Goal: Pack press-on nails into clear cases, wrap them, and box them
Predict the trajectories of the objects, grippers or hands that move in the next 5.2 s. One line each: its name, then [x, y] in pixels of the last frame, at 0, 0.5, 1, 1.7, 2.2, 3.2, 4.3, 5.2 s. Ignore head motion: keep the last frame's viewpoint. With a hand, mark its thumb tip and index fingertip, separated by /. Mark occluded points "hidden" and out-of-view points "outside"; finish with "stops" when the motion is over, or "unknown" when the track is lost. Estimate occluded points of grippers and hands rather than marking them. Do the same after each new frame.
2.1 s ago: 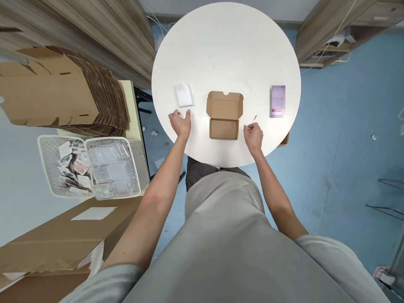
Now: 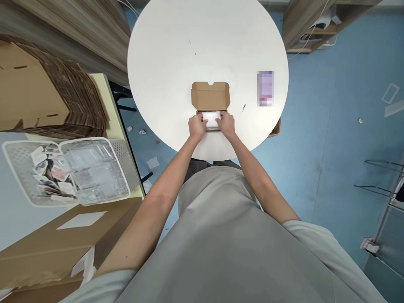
small brown cardboard mailer box: [211, 107] [211, 107] [211, 107] [212, 109] [215, 119] [214, 129] stops
left hand: [206, 121]/[207, 121] [206, 117]/[203, 115] [196, 99]/[193, 96] [198, 104]/[193, 94] [200, 119]/[197, 109] [203, 145]/[205, 138] [202, 141]/[202, 137] [200, 128]/[201, 134]
right hand: [218, 119]/[217, 120] [219, 115]/[220, 117] [222, 96]/[225, 97] [222, 100]/[224, 96] [227, 118]/[226, 107] [229, 141]/[226, 134] [227, 140]/[224, 140] [233, 128]/[232, 137]

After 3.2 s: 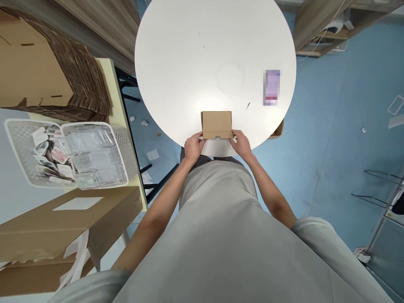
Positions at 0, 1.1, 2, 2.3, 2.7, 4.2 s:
small brown cardboard mailer box: [217, 125] [217, 126] [219, 124] [219, 124] [219, 122] [235, 148]
left hand: [204, 140]/[207, 133] [203, 136]/[204, 132] [203, 122]/[204, 129] [205, 121]/[204, 127] [205, 120]/[203, 125] [218, 152]/[218, 149]
right hand: [231, 139]/[228, 130] [228, 137]/[226, 137] [235, 125]/[234, 134] [233, 121]/[234, 131] [232, 120]/[234, 127] [249, 156]/[250, 148]

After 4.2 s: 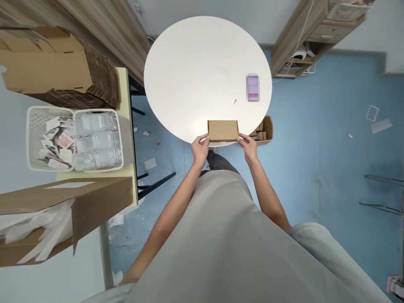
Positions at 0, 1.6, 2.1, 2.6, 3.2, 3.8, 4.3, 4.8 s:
small brown cardboard mailer box: [223, 130] [266, 120] [250, 118] [256, 115] [256, 115] hidden hidden hidden
left hand: [208, 136]/[208, 135] [261, 126]/[258, 124] [248, 123]/[243, 120] [255, 134]/[253, 130] [273, 132]/[275, 133] [186, 146]/[189, 141] [129, 163]/[132, 157] [91, 156]/[104, 155]
right hand: [236, 137]/[238, 134] [270, 123]/[270, 123] [251, 116]/[250, 117] [261, 121]/[259, 122] [276, 126]/[270, 125] [208, 134]/[206, 129] [131, 146]/[132, 140] [110, 136]/[94, 141]

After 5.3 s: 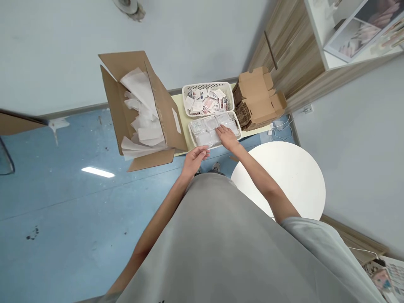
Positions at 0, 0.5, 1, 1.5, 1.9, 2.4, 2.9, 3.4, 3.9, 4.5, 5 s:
clear hinged plastic case: [222, 134] [219, 151] [230, 176] [232, 192] [241, 185] [240, 176] [255, 167] stops
left hand: [208, 151]/[208, 148] [216, 157]/[211, 139] [227, 183]/[232, 157] [227, 197]/[241, 176] [223, 198]/[242, 177] [228, 189]/[244, 169] [237, 171]/[243, 158] [231, 160]/[233, 154] [226, 149]/[231, 145] [211, 135]/[215, 128] [201, 140]/[204, 134]
right hand: [222, 138]/[214, 129] [216, 160]/[222, 141] [223, 187]/[231, 170] [233, 208]/[236, 191] [257, 188]/[250, 187] [245, 181]/[244, 179] [259, 168]/[256, 171] [256, 167]/[256, 168] [262, 165]/[261, 169] [213, 105]/[214, 102] [208, 111]/[208, 103]

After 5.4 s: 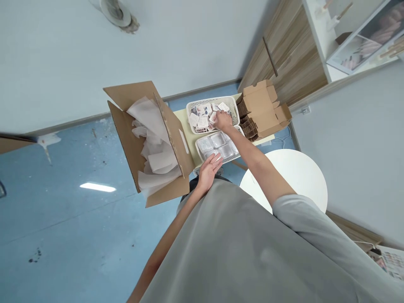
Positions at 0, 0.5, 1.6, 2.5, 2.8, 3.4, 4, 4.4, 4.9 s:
card of pink press-on nails: [213, 119] [242, 150] [261, 190] [270, 206] [270, 205] [277, 211] [275, 218] [276, 214] [282, 222]
left hand: [215, 163]/[216, 154] [230, 162]/[233, 159] [260, 191]/[253, 180] [270, 208]/[264, 197] [271, 209]/[264, 197] [276, 216]/[270, 207] [276, 219]/[267, 207] [274, 214]/[269, 206] [280, 222]/[276, 209]
right hand: [216, 125]/[217, 114] [240, 159]/[242, 144] [263, 199]/[263, 187] [271, 212]/[273, 202] [268, 211]/[272, 201] [278, 219]/[275, 211] [283, 226]/[272, 217] [283, 227]/[276, 217] [287, 229]/[275, 220]

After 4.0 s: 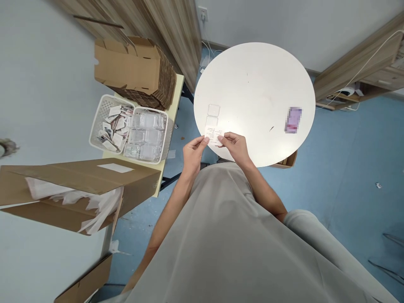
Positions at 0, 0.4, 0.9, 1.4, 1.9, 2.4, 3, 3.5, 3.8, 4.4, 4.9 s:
card of pink press-on nails: [215, 137] [206, 134] [215, 134] [208, 130] [214, 136] [210, 135] [209, 136] [213, 130] [216, 133] [212, 131] [214, 129]
left hand: [210, 137]/[208, 136] [202, 136]/[201, 134] [209, 136]/[202, 130] [205, 134]/[205, 133] [217, 145]/[206, 134] [202, 137]/[201, 135] [203, 139]/[202, 129] [208, 134]/[211, 130] [211, 135]/[206, 126] [210, 134]/[206, 129] [211, 132]/[210, 127]
right hand: [217, 135]/[217, 138] [213, 137]/[214, 135] [217, 134]/[217, 138] [219, 134]/[219, 134] [216, 136]/[217, 141] [214, 139]/[212, 137] [214, 135]/[213, 130] [209, 140]/[212, 133] [220, 135]/[216, 135] [216, 131]/[219, 132] [216, 128]/[215, 133]

